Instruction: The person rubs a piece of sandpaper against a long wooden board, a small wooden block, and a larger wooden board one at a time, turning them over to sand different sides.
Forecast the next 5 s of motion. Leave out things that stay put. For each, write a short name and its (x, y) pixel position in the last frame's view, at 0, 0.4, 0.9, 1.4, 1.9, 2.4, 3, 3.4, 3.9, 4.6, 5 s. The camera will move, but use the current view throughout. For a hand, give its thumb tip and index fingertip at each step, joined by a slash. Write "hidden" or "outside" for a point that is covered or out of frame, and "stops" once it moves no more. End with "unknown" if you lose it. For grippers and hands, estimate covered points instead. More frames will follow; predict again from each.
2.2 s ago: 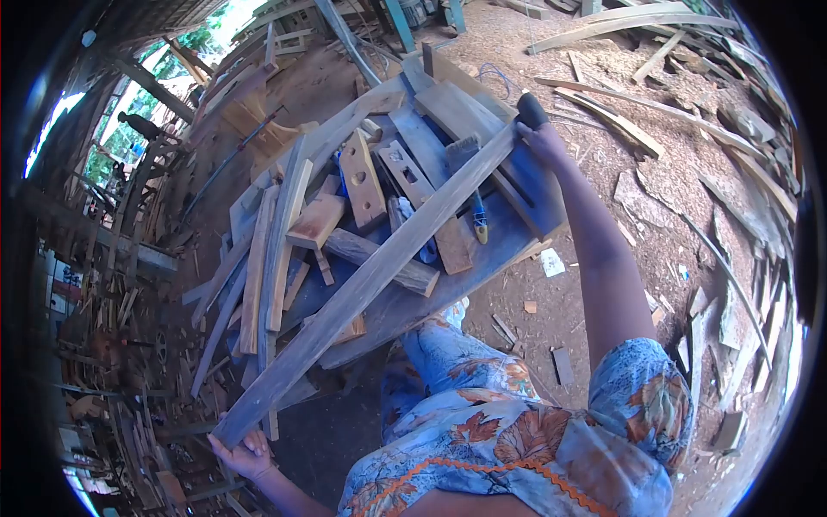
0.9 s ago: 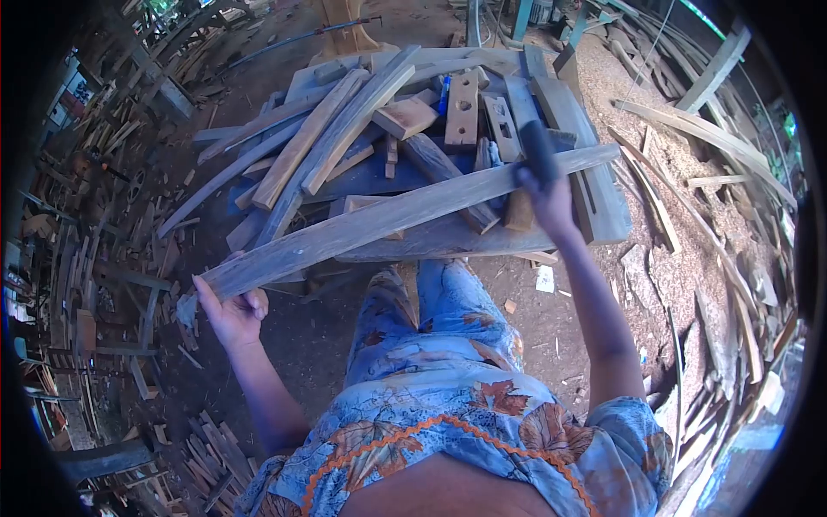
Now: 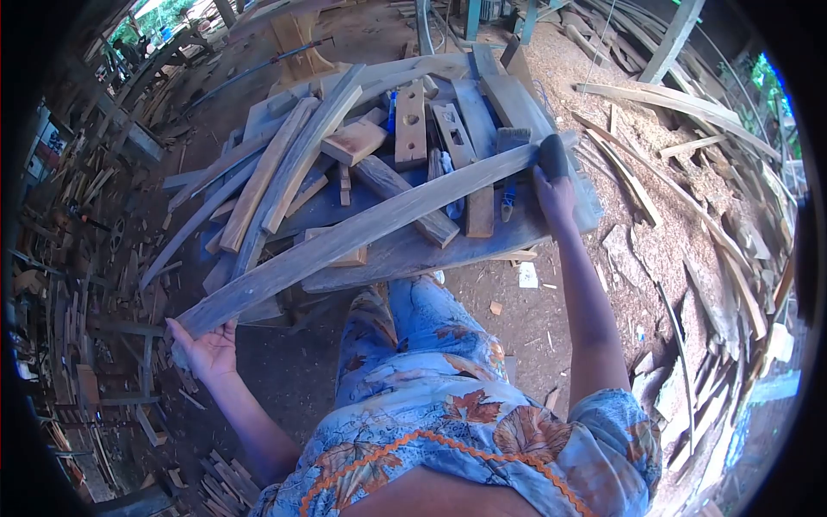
long narrow wooden board: (375, 222) (346, 228) (385, 219) (386, 224) (383, 231) (385, 233) (375, 237) (375, 225) (374, 237) (382, 235) (388, 232)
dark folded sandpaper: (553, 156) (396, 230) (517, 163) (569, 149) (558, 155) (294, 295) (534, 167) (488, 188) (545, 165) (504, 173) (593, 149)
left hand: (169, 320)/(195, 302) (150, 327)/(175, 292) (146, 335)/(169, 300) (151, 342)/(175, 308) (154, 343)/(176, 312) (156, 353)/(178, 320) (155, 351)/(177, 315) (141, 334)/(158, 287) (138, 343)/(149, 313) (140, 354)/(152, 329) (132, 357)/(144, 328)
right hand: (532, 173)/(544, 170) (397, 261)/(390, 207) (501, 187)/(512, 149) (553, 162)/(569, 134) (542, 169)/(552, 158) (307, 329)/(273, 285) (516, 186)/(523, 162) (467, 215)/(479, 162) (530, 183)/(538, 166) (493, 203)/(494, 154) (578, 151)/(584, 163)

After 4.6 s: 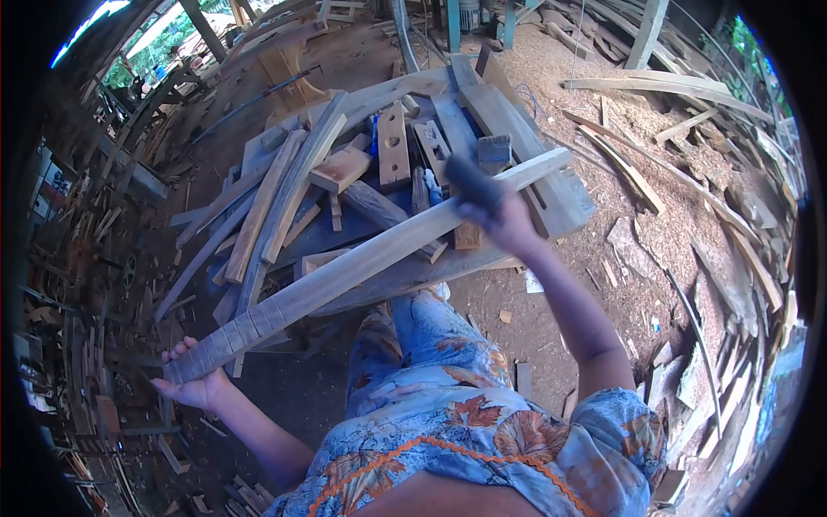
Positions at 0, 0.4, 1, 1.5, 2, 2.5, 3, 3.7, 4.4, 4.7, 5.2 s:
long narrow wooden board: (372, 256) (378, 252) (376, 256) (367, 264) (366, 264) (371, 258) (342, 269) (365, 266) (377, 260) (374, 256) (368, 262)
dark folded sandpaper: (473, 184) (575, 145) (467, 194) (417, 224) (437, 208) (529, 162) (381, 259) (474, 181) (584, 151) (483, 182) (538, 164)
left hand: (155, 378)/(165, 355) (148, 380)/(158, 354) (156, 383)/(168, 360) (156, 388)/(168, 365) (154, 385)/(167, 364) (154, 384)/(166, 363) (147, 382)/(157, 355) (142, 389)/(153, 366) (143, 384)/(154, 365) (147, 369)/(161, 355) (152, 375)/(168, 358)
right hand: (466, 214)/(461, 166) (559, 150)/(568, 161) (454, 214)/(465, 175) (419, 252)/(409, 206) (427, 233)/(424, 190) (516, 177)/(526, 172) (394, 278)/(382, 228) (463, 203)/(463, 159) (570, 147)/(570, 156) (468, 205)/(483, 169) (521, 173)/(530, 168)

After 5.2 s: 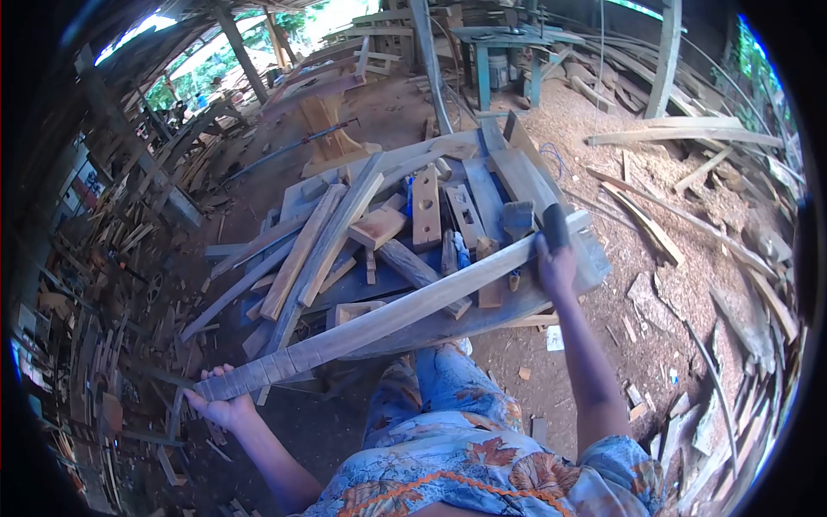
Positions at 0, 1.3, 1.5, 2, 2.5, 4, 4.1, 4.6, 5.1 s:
long narrow wooden board: (398, 314) (348, 343) (342, 349) (342, 346) (391, 325) (416, 302) (410, 306) (394, 316) (345, 348)
dark folded sandpaper: (556, 229) (194, 406) (224, 391) (479, 246) (473, 281) (552, 215) (572, 203) (597, 205) (536, 238)
left hand: (182, 386)/(200, 374) (211, 421)/(195, 389) (201, 410)/(215, 380) (202, 410)/(216, 385) (204, 406)/(217, 381) (200, 381)/(220, 378) (201, 380)/(221, 378) (191, 385)/(203, 377) (180, 399)/(195, 389)
right hand: (540, 238)/(549, 232) (217, 428)/(187, 398) (245, 412)/(217, 378) (469, 261)/(481, 251) (466, 305)/(472, 275) (540, 232)/(548, 218) (561, 217)/(573, 219) (581, 215)/(585, 202) (535, 249)/(540, 229)

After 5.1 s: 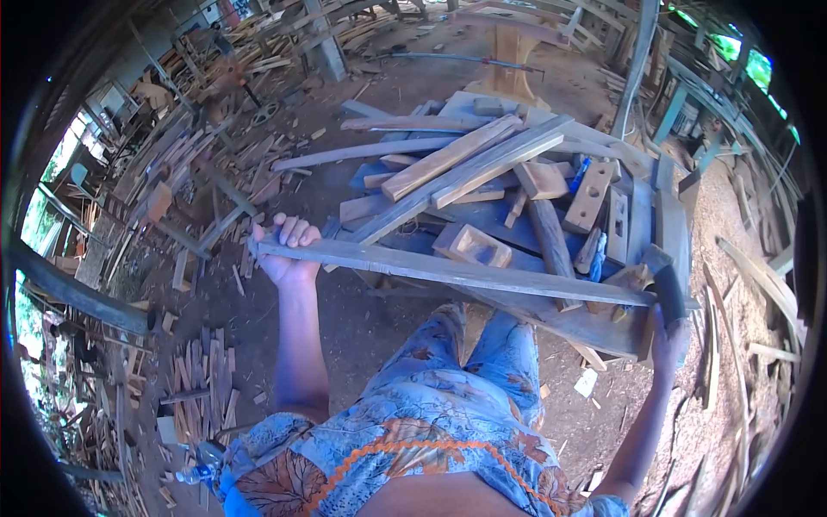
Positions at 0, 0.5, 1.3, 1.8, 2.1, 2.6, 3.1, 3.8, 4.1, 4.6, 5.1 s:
long narrow wooden board: (465, 274) (469, 282) (482, 289) (478, 291) (453, 289) (498, 294) (493, 291) (493, 269) (476, 189) (409, 150) (428, 171)
dark folded sandpaper: (669, 297) (675, 300) (675, 311) (645, 311) (498, 290) (609, 313) (579, 324) (555, 260) (526, 165) (529, 286) (583, 291)
left hand: (252, 225)/(277, 223) (243, 227)/(268, 220) (253, 233)/(274, 228) (256, 242)/(275, 237) (255, 245)/(275, 241) (265, 246)/(283, 241) (267, 253)/(300, 245) (273, 279)/(290, 273) (286, 286)/(303, 280) (277, 243)/(298, 237) (289, 236)/(302, 238)
right hand: (664, 305)/(675, 292) (661, 308)/(671, 297) (660, 317)/(672, 308) (626, 319)/(642, 304) (478, 321)/(494, 271) (591, 332)/(613, 303) (601, 334)/(586, 314) (576, 269)/(564, 249) (542, 166)/(533, 160) (527, 291)/(529, 285) (584, 296)/(580, 289)

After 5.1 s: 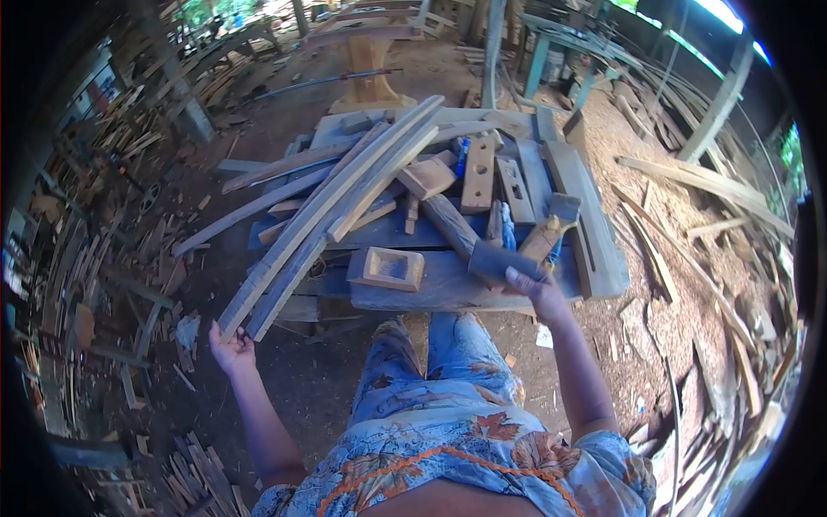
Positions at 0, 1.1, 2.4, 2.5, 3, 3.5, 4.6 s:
long narrow wooden board: (317, 207) (308, 221) stops
dark folded sandpaper: (504, 266) (596, 241) stops
left hand: (212, 322)/(224, 319) (388, 313)/(366, 285) (422, 272)/(420, 246) unknown
right hand: (507, 271)/(501, 265) (569, 255)/(605, 250) (568, 257)/(601, 258) stops

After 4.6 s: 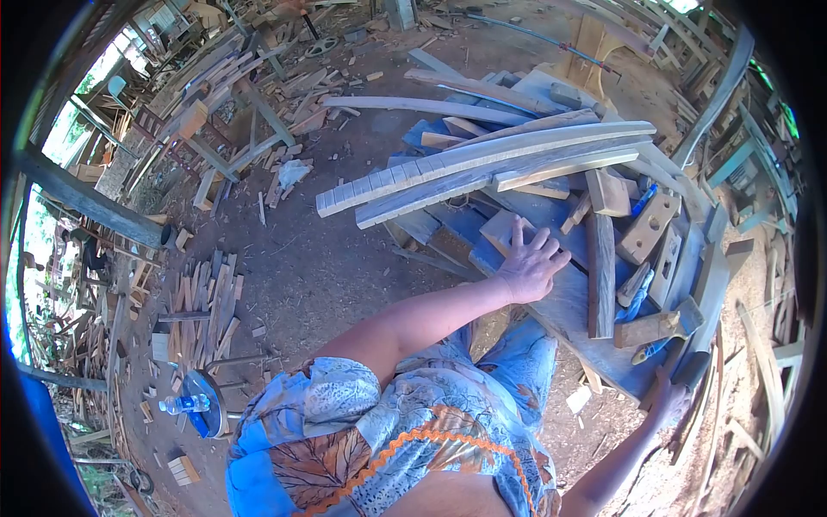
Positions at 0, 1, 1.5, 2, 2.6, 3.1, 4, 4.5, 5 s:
dark folded sandpaper: (691, 371) (692, 370) (693, 370) (692, 370) (692, 371) (693, 371) (692, 370) (694, 368) (715, 374)
wide thick wooden board: (706, 308) (706, 308) (706, 308) (706, 308) (706, 308) (706, 308) (706, 308) (706, 308) (706, 346)
right hand: (660, 369)/(681, 387) (660, 367)/(678, 387) (660, 369)/(684, 388) (658, 370)/(682, 387) (659, 369)/(682, 387) (660, 373)/(685, 390) (660, 371)/(682, 387) (660, 376)/(690, 388) (680, 384)/(693, 385)

